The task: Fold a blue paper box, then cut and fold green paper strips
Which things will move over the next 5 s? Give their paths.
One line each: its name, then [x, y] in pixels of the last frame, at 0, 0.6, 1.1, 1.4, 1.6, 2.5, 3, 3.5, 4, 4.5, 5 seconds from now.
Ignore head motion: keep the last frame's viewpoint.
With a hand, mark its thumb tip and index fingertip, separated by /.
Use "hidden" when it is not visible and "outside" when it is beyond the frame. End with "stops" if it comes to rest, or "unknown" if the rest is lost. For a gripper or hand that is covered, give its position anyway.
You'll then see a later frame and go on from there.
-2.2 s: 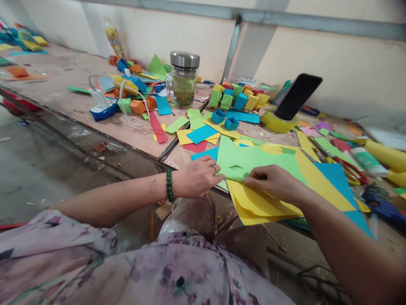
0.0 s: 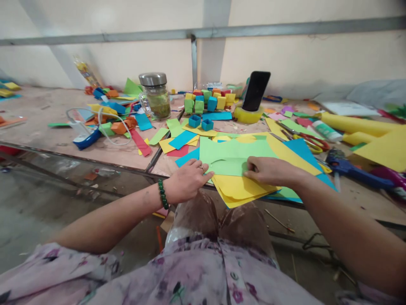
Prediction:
left hand: [201, 180]/[211, 175] [198, 182]/[205, 178] [244, 185]/[249, 177] [244, 183]/[256, 176] [243, 181]/[259, 177] [241, 179]/[258, 178] [241, 179]/[259, 177] stops
right hand: [244, 173]/[251, 174] [253, 174]/[257, 174] [264, 166]/[263, 174] [278, 177]/[273, 175] [288, 203]/[276, 180] unknown

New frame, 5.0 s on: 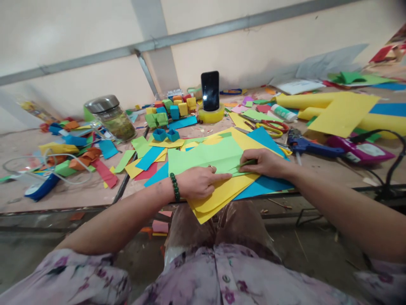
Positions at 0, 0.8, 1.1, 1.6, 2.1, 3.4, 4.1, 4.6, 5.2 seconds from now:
left hand: [212, 184]/[232, 175] [213, 182]/[232, 174] [214, 184]/[233, 175] [213, 185]/[233, 174] [214, 185]/[234, 176] [216, 185]/[234, 176] [216, 185]/[233, 176] [179, 201]/[186, 185] [177, 199]/[181, 186]
right hand: [239, 169]/[244, 169] [237, 173]/[240, 173] [238, 175]/[241, 174] [237, 175]/[241, 173] [238, 175]/[241, 173] [243, 181]/[236, 182] [270, 179]/[257, 182] [241, 184]/[237, 180] [240, 187]/[235, 178]

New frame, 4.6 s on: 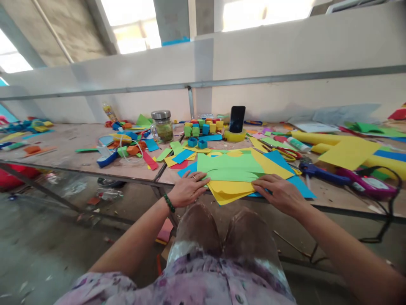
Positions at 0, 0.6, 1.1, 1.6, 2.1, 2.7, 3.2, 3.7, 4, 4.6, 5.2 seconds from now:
large green paper sheet: [228, 167] [230, 167] [229, 168] [226, 169] [224, 169] [228, 172] [229, 172] [229, 173] [229, 173] [233, 175] [229, 174]
yellow and black utility knife: hidden hidden hidden hidden hidden [320, 158] [333, 218] [324, 215] [334, 197] [314, 177] [314, 177]
left hand: [205, 188]/[210, 180] [203, 188]/[206, 181] [248, 193]/[248, 182] [259, 193]/[249, 192] [248, 196]/[249, 187] [250, 200]/[251, 192] [265, 192]/[261, 176] [261, 184]/[253, 189] [257, 178]/[254, 184] [241, 175]/[245, 173] [250, 209]/[250, 195]
right hand: [256, 188]/[252, 186] [254, 190]/[251, 185] [267, 192]/[260, 187] [320, 189]/[311, 185] [313, 176]/[302, 172] [326, 162]/[336, 173] [348, 229]/[345, 239] [346, 224]/[337, 228] [350, 207]/[342, 203] [272, 192]/[273, 186] [264, 189]/[273, 196]

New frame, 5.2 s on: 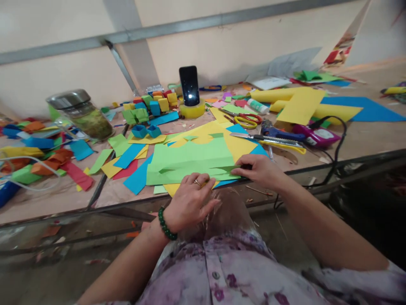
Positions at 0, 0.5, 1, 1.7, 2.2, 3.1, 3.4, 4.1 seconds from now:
left hand: [218, 201]/[216, 182] [229, 207]/[225, 179] [225, 209]/[224, 180] [231, 209]/[224, 177] [237, 208]/[222, 173] [229, 205]/[221, 175] [228, 206]/[219, 176] [230, 176]/[222, 160]
right hand: [230, 171]/[240, 174] [231, 171]/[237, 168] [238, 185]/[228, 184] [238, 162]/[234, 146] [235, 181]/[227, 177] [231, 182]/[228, 182] [249, 179]/[244, 178] [273, 144]/[278, 139]

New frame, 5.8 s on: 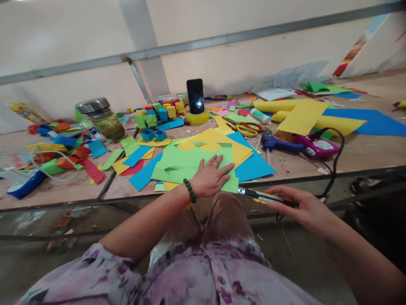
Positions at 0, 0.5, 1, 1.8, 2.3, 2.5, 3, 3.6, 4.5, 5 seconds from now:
large green paper sheet: [197, 166] [197, 168] [197, 169] [196, 168] [197, 168] [198, 168] [197, 167] [204, 166] [210, 165] [216, 164]
yellow and black utility knife: [266, 197] [268, 199] [270, 198] [271, 202] [269, 203] [270, 206] [265, 203] [278, 204] [285, 200] [291, 200]
left hand: [231, 176]/[234, 164] [232, 175]/[234, 165] [230, 181]/[223, 180] [230, 178]/[224, 180] [230, 178]/[224, 180] [230, 179]/[224, 179] [229, 178]/[225, 179] [239, 172]/[235, 172] [241, 172]/[243, 176] [248, 174]/[253, 172]
right hand: [268, 203]/[264, 197] [271, 207]/[265, 198] [273, 203]/[266, 195] [280, 212]/[273, 202] [275, 211]/[268, 203] [274, 211]/[266, 202] [269, 211]/[262, 202] [283, 210]/[278, 200] [290, 207]/[283, 199] [297, 208]/[289, 198]

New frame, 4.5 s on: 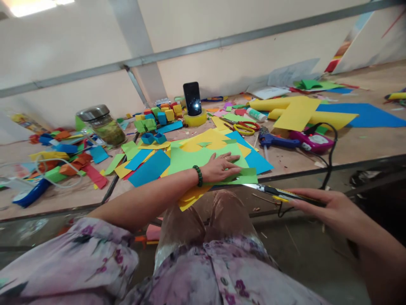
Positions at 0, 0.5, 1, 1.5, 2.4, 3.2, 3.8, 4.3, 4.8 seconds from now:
large green paper sheet: [209, 164] [216, 163] [215, 163] [216, 163] [216, 163] [215, 165] [224, 165] [225, 164] hidden
yellow and black utility knife: [283, 194] [288, 194] [282, 193] [286, 196] [277, 197] [271, 195] [285, 197] [274, 193] [283, 197]
left hand: [241, 170]/[243, 174] [247, 171]/[252, 169] [247, 171]/[252, 169] [247, 170]/[252, 168] [247, 168]/[250, 168] [227, 178]/[232, 161] [235, 179]/[241, 163] [237, 179]/[243, 163] unknown
right hand: [289, 201]/[282, 194] [296, 202]/[288, 193] [291, 202]/[284, 192] [288, 204]/[281, 194] [284, 206]/[277, 197] [277, 201]/[270, 192] [289, 202]/[281, 195] [283, 200]/[275, 190] [287, 203]/[279, 195]

